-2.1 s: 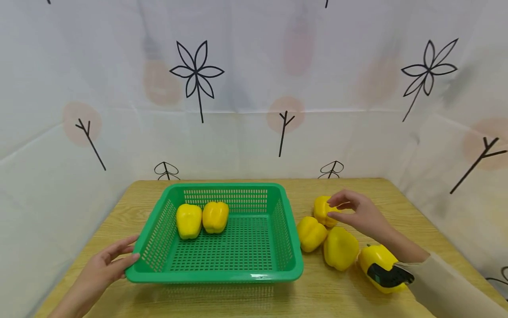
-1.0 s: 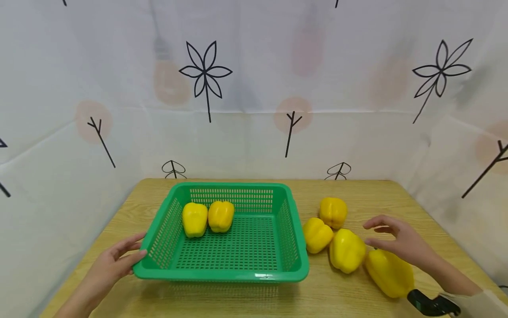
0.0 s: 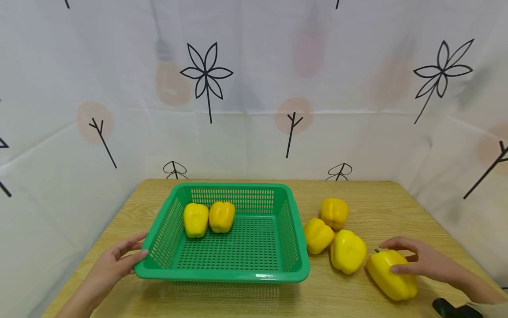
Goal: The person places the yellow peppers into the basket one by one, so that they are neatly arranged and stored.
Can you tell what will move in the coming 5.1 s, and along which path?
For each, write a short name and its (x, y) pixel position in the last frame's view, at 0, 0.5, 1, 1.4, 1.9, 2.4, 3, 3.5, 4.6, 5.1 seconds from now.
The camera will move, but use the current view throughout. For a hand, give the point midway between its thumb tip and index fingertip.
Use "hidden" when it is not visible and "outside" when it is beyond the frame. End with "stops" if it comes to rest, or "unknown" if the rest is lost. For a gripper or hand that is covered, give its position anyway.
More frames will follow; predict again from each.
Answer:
large yellow bell pepper: (392, 274) (389, 263) (387, 261) (385, 258) (385, 250) (386, 246) (384, 234) (372, 228) (334, 217) (313, 216)
right hand: (395, 257) (392, 249) (391, 250) (392, 249) (394, 241) (395, 236) (393, 224) (381, 218) (343, 208) (322, 206)

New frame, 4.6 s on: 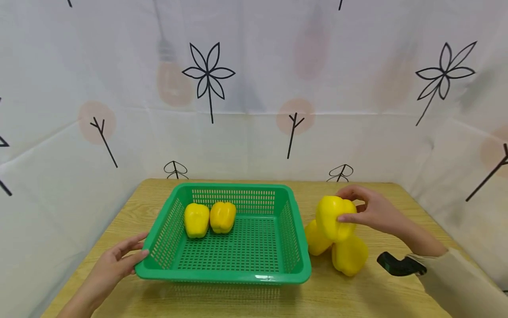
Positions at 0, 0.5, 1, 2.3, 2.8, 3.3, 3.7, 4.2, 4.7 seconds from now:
large yellow bell pepper: (336, 218) (314, 217) (300, 214) (263, 207) (254, 205) (249, 207) (248, 217) stops
right hand: (344, 210) (323, 207) (307, 205) (269, 198) (259, 197) (253, 199) (251, 209) (255, 209) (258, 202)

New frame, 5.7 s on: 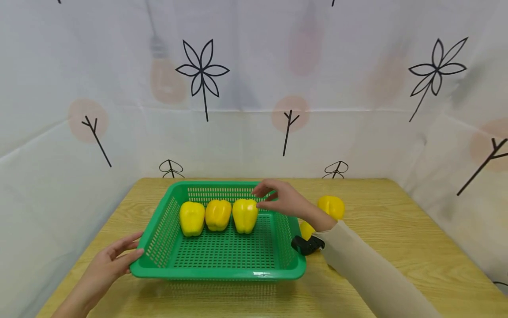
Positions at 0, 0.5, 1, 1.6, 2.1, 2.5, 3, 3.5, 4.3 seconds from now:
right hand: (261, 201) (273, 202) (288, 203) (305, 205) (318, 211) (326, 215) (336, 222) (345, 228) (351, 236)

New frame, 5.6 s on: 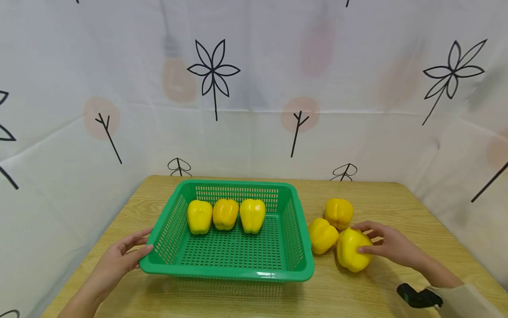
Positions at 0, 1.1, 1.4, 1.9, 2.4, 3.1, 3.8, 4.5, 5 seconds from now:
large yellow bell pepper: (354, 250) (354, 234) (353, 229) (341, 221) (326, 215) (303, 210) (280, 210) (255, 213) (240, 217)
right hand: (363, 240) (366, 224) (363, 219) (351, 213) (336, 206) (313, 201) (288, 201) (261, 204) (247, 207)

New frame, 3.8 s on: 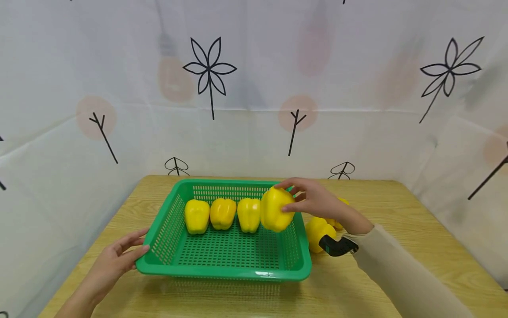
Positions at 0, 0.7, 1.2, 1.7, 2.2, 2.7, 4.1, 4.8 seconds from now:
large yellow bell pepper: (277, 209) (252, 213) (237, 216) (225, 221) (213, 226) (198, 240) (189, 245) (193, 244)
right hand: (285, 200) (259, 203) (244, 206) (231, 212) (217, 216) (200, 231) (204, 235) (227, 230)

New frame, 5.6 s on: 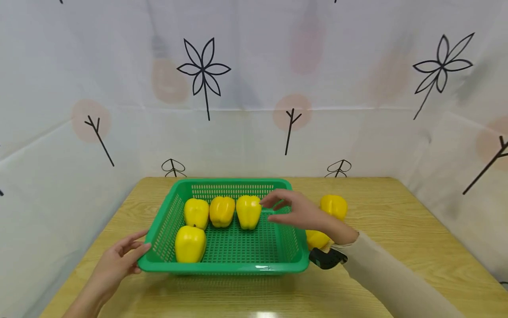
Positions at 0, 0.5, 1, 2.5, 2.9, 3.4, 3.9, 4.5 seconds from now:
golden yellow bell pepper: (317, 238) (317, 238) (317, 238) (316, 232) (318, 232) (319, 223) (314, 210) (306, 197)
right hand: (271, 213) (303, 215) (321, 225) (321, 237) (324, 235) (330, 226) (325, 215) (318, 201)

